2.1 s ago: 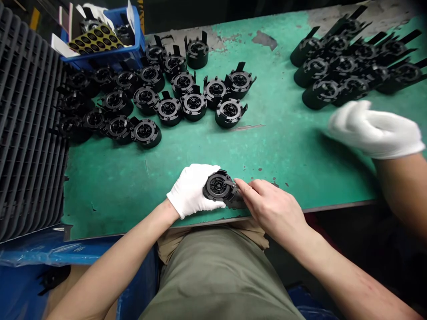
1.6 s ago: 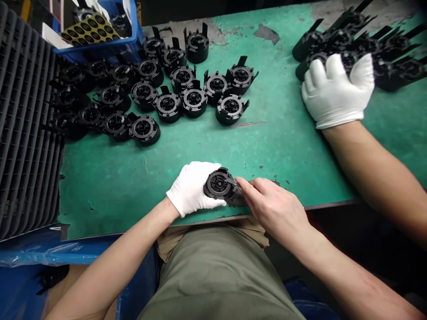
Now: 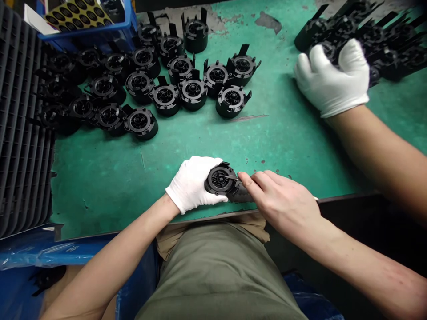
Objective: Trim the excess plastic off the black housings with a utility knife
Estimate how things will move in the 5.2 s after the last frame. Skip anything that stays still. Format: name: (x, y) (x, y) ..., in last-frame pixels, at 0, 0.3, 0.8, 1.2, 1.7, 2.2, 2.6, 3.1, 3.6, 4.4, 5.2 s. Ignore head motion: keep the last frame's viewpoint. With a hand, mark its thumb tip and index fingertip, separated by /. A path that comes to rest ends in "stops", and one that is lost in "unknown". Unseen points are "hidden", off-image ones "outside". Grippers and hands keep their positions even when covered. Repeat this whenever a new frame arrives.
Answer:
black round plastic housing: (221, 180) (221, 179) (220, 179) (220, 179) (220, 179) (220, 180) (220, 180) (220, 179) (219, 179) (204, 181) (206, 180)
slim metal utility knife: (237, 179) (236, 179) (239, 179) (238, 179) (238, 177) (235, 174) (234, 173) (234, 173) (233, 172) (227, 173) (231, 169)
left hand: (232, 199)/(224, 171) (232, 201)/(225, 168) (232, 200)/(224, 171) (233, 200)/(224, 169) (232, 201)/(225, 168) (231, 200)/(225, 169) (231, 201)/(224, 169) (229, 201)/(223, 166) (226, 201)/(221, 163) (213, 203)/(197, 152) (220, 205)/(196, 153)
right hand: (257, 185)/(242, 175) (254, 188)/(237, 177) (253, 186)/(241, 177) (256, 188)/(240, 178) (258, 177)/(241, 172) (254, 173)/(239, 170) (252, 170)/(238, 170) (250, 170)/(236, 169) (248, 168)/(233, 170) (238, 176)/(230, 168) (242, 172)/(230, 165)

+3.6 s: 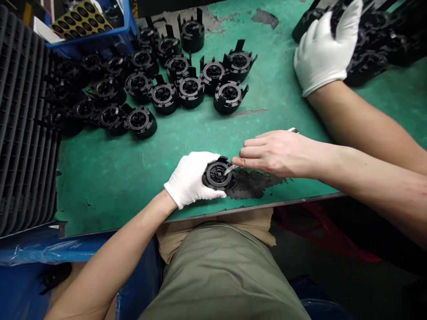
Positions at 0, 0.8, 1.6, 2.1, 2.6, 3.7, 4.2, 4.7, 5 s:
black round plastic housing: (218, 175) (203, 177) (205, 175) (203, 173) (194, 170) hidden hidden (202, 170) (204, 174)
slim metal utility knife: (233, 167) (226, 169) (230, 164) (234, 162) (234, 156) hidden hidden hidden (216, 163)
left hand: (226, 198)/(220, 159) (213, 200)/(195, 147) (219, 201)/(194, 148) (212, 191)/(196, 148) (187, 183)/(189, 147) unknown
right hand: (248, 162)/(232, 165) (238, 170)/(229, 163) (241, 167)/(229, 160) (240, 167)/(227, 155) (239, 164)/(229, 153) unknown

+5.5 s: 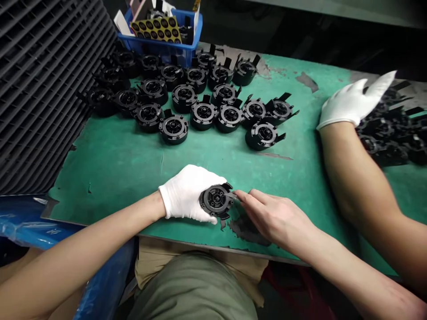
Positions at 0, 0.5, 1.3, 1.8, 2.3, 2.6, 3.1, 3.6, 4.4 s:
black round plastic housing: (216, 200) (216, 200) (217, 200) (218, 199) (217, 199) (218, 199) (217, 199) (217, 199) (216, 190)
left hand: (221, 223)/(222, 194) (220, 221)/(221, 194) (217, 222)/(219, 195) (218, 221)/(221, 194) (217, 222)/(223, 191) (217, 220)/(223, 191) (218, 221)/(225, 191) (218, 221)/(225, 189) (219, 215)/(221, 176)
right hand: (248, 205)/(238, 195) (257, 200)/(238, 191) (252, 190)/(234, 189) (253, 194)/(242, 189) (252, 202)/(241, 195) (259, 204)/(239, 197) (259, 201)/(240, 194) (257, 202)/(241, 196) (244, 206)/(238, 196)

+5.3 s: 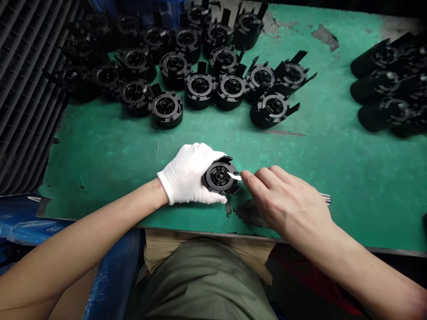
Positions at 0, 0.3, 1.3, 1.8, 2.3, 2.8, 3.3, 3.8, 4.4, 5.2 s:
black round plastic housing: (220, 176) (223, 175) (225, 176) (224, 176) (224, 176) (223, 174) (223, 178) (223, 178) (224, 167) (225, 168)
slim metal utility knife: (239, 178) (254, 175) (246, 174) (244, 173) (244, 175) (251, 159) (246, 178) (257, 184) (244, 165) (243, 170)
left hand: (224, 200)/(224, 163) (219, 196)/(234, 156) (221, 197)/(234, 167) (222, 196)/(235, 167) (222, 195)/(235, 168) (225, 198)/(233, 161) (225, 209)/(224, 155) (228, 202)/(223, 170) (223, 189)/(232, 145) (224, 189)/(234, 147)
right hand: (260, 185)/(247, 179) (262, 183)/(250, 173) (265, 179)/(250, 174) (271, 177)/(249, 171) (271, 176)/(246, 172) (263, 167)/(252, 161) (257, 184)/(249, 174) (260, 188)/(253, 188) (260, 175)/(248, 163) (272, 172)/(245, 167)

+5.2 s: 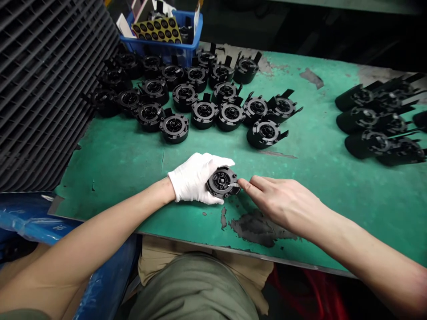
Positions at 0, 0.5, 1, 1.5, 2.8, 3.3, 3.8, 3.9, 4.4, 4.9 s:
slim metal utility knife: (238, 185) (238, 187) (237, 189) (237, 191) (233, 185) (244, 190) (247, 191) (243, 191) stops

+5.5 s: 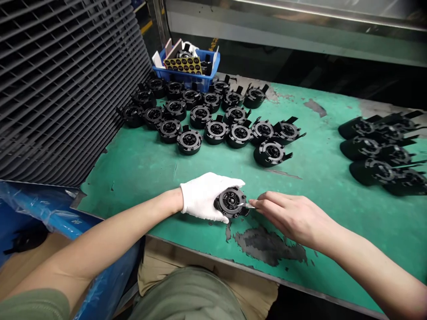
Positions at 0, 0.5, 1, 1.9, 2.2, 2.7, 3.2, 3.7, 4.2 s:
black round plastic housing: (232, 202) (232, 204) (228, 205) (229, 204) (229, 208) (228, 213) (229, 215) (229, 216) (231, 208)
slim metal utility knife: (250, 205) hidden hidden (262, 204) (255, 224) (245, 222) (243, 222) (244, 224) (265, 221)
left hand: (227, 222)/(245, 186) (232, 226)/(236, 187) (232, 233)/(244, 185) (235, 235)/(232, 192) (233, 243)/(225, 195) (235, 244)/(229, 199) (235, 244)/(235, 201) (233, 241)/(234, 201) (231, 228)/(242, 188)

